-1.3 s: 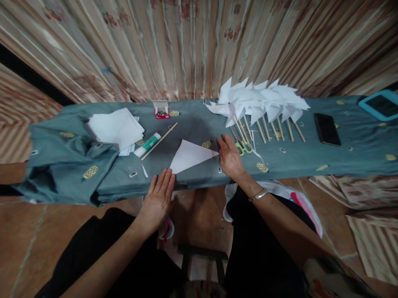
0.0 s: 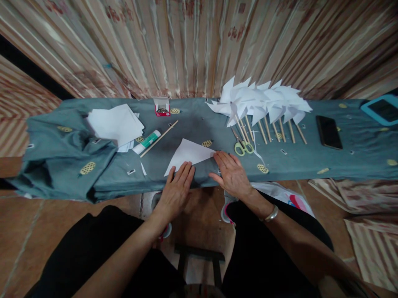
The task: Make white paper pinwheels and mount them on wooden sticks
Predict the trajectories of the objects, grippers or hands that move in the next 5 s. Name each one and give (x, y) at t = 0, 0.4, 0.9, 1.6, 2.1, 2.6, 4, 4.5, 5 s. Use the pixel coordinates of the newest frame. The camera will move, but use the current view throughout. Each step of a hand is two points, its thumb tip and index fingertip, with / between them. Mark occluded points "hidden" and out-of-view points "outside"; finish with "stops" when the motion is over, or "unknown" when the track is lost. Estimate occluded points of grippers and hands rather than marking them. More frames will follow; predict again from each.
white square paper sheet: (188, 155) (187, 157) (190, 156) (200, 151) (203, 149) (203, 155) (198, 157) (195, 154) (194, 154)
left hand: (185, 190)/(192, 169) (167, 203)/(166, 181) (178, 178)/(170, 156) (189, 155)/(195, 143) (184, 157)/(197, 157) (180, 167)/(192, 162) (184, 170)/(187, 165) (195, 174)/(203, 160) (201, 180)/(202, 161)
right hand: (209, 174)/(212, 155) (211, 169)/(214, 151) (211, 160)/(211, 149) (213, 161)/(214, 143) (223, 149)/(213, 152) (224, 165)/(213, 158) (214, 159)/(213, 161) (207, 150)/(207, 153) (207, 149)/(205, 149)

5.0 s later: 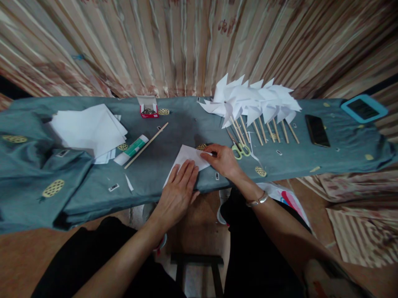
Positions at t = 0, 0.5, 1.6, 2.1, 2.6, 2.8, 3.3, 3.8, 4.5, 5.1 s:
white square paper sheet: (188, 161) (188, 160) (189, 160) (193, 161) (190, 164) (190, 164) (191, 162) (200, 165) (198, 143) (170, 125)
left hand: (198, 189)/(199, 168) (198, 190)/(198, 169) (197, 191)/(197, 169) (183, 195)/(185, 174) (167, 207)/(168, 184) (166, 203)/(168, 182) (187, 172)/(176, 148) (196, 161)/(187, 147) (191, 150)/(185, 142) (182, 144)/(175, 138)
right hand: (202, 154)/(201, 154) (202, 154)/(201, 155) (199, 167)/(205, 149) (216, 160)/(220, 144) (221, 158)/(222, 144) (228, 156)/(223, 142) (205, 166)/(206, 153) (223, 156)/(218, 155) (241, 156)/(241, 150) (241, 147)/(236, 141)

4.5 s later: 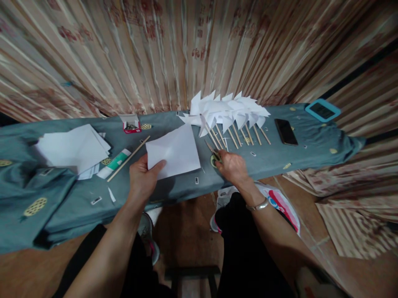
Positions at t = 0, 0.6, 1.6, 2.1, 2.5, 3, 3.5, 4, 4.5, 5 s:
white square paper sheet: (173, 153) (146, 140) (158, 138) (134, 135) (129, 136) (134, 137) (136, 138) (138, 138) (138, 138) (142, 140)
scissors with light green handles: (215, 156) (207, 150) (186, 146) (175, 170) (169, 185) (167, 183) (167, 182) stops
left hand: (167, 160)/(162, 153) (156, 155)/(153, 151) (166, 153)/(160, 149) (145, 147)/(134, 142) (142, 146)/(132, 140) (147, 147)/(141, 146) (148, 148)/(141, 145) (147, 148)/(141, 146) (147, 148)/(140, 146) (151, 150)/(143, 146)
right hand: (218, 161)/(218, 156) (208, 153)/(206, 149) (176, 149)/(184, 141) (171, 175)/(170, 172) (164, 194)/(161, 187) (163, 190)/(161, 185) (164, 188)/(162, 184) (162, 192)/(161, 185) stops

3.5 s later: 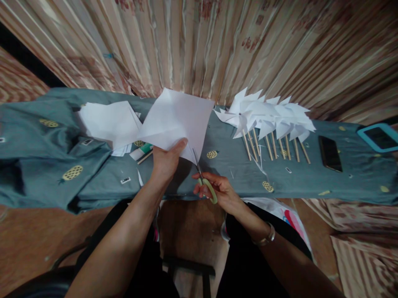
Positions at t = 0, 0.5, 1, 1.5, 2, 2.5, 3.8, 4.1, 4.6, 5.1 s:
white square paper sheet: (177, 125) (178, 125) (179, 125) (181, 128) (183, 128) (184, 130) (192, 134) (193, 136) stops
scissors with light green handles: (203, 180) (203, 180) (202, 180) (203, 178) (203, 178) (205, 178) (208, 175) stops
left hand: (188, 138)/(178, 133) (187, 138)/(178, 134) (187, 138)/(178, 134) (190, 141)/(179, 134) (190, 142)/(180, 135) (191, 146)/(185, 142) (197, 151)/(190, 145) (198, 153)/(191, 147) stops
right hand: (200, 186)/(193, 180) (197, 190)/(192, 180) (194, 191)/(191, 180) (195, 190)/(193, 179) (196, 189)/(193, 179) (199, 188)/(195, 178) (199, 185)/(202, 178) (200, 183)/(203, 179) (200, 183)/(203, 178) (201, 182)/(201, 175)

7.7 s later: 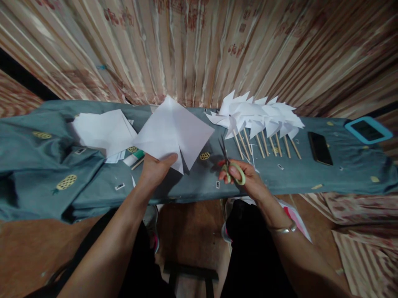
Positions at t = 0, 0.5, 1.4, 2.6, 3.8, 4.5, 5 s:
white square paper sheet: (174, 135) (205, 159) (200, 145) (186, 140) (180, 133) (183, 136) (183, 136)
scissors with light green handles: (229, 166) (239, 154) (230, 154) (212, 177) (205, 180) stops
left hand: (179, 154)/(168, 141) (192, 168)/(191, 162) (206, 158)/(198, 146) (179, 145)/(179, 137) (169, 141)/(174, 134) (172, 143)/(177, 135) (171, 143)/(176, 135)
right hand: (228, 167)/(219, 168) (227, 159)/(226, 153) (215, 158)/(219, 152) (209, 181)/(202, 183) (199, 186)/(197, 187) (198, 184)/(196, 186) (196, 189)/(195, 185)

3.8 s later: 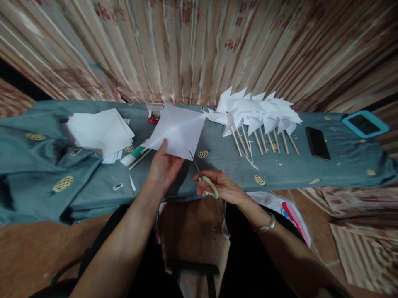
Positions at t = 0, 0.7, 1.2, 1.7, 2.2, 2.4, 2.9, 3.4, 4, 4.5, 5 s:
white square paper sheet: (177, 132) (180, 134) (180, 135) (180, 135) (185, 141) (184, 140) (183, 138) (180, 133) (184, 135) (183, 135) (188, 137)
left hand: (166, 139)/(171, 132) (170, 141)/(174, 133) (169, 141)/(173, 134) (168, 142)/(173, 134) (174, 145)/(180, 139) (173, 145)/(178, 139) (173, 144)/(173, 136) (167, 142)/(166, 135) (171, 144)/(171, 136) (170, 144)/(169, 135) (175, 146)/(176, 139)
right hand: (197, 184)/(195, 185) (196, 182)/(194, 184) (194, 187)/(194, 184) (193, 187)/(192, 183) (195, 183)/(195, 180) (194, 184)/(195, 179) (193, 185)/(195, 179) (194, 188)/(196, 181) (194, 186)/(195, 182) (193, 185)/(195, 180) (193, 184)/(194, 167)

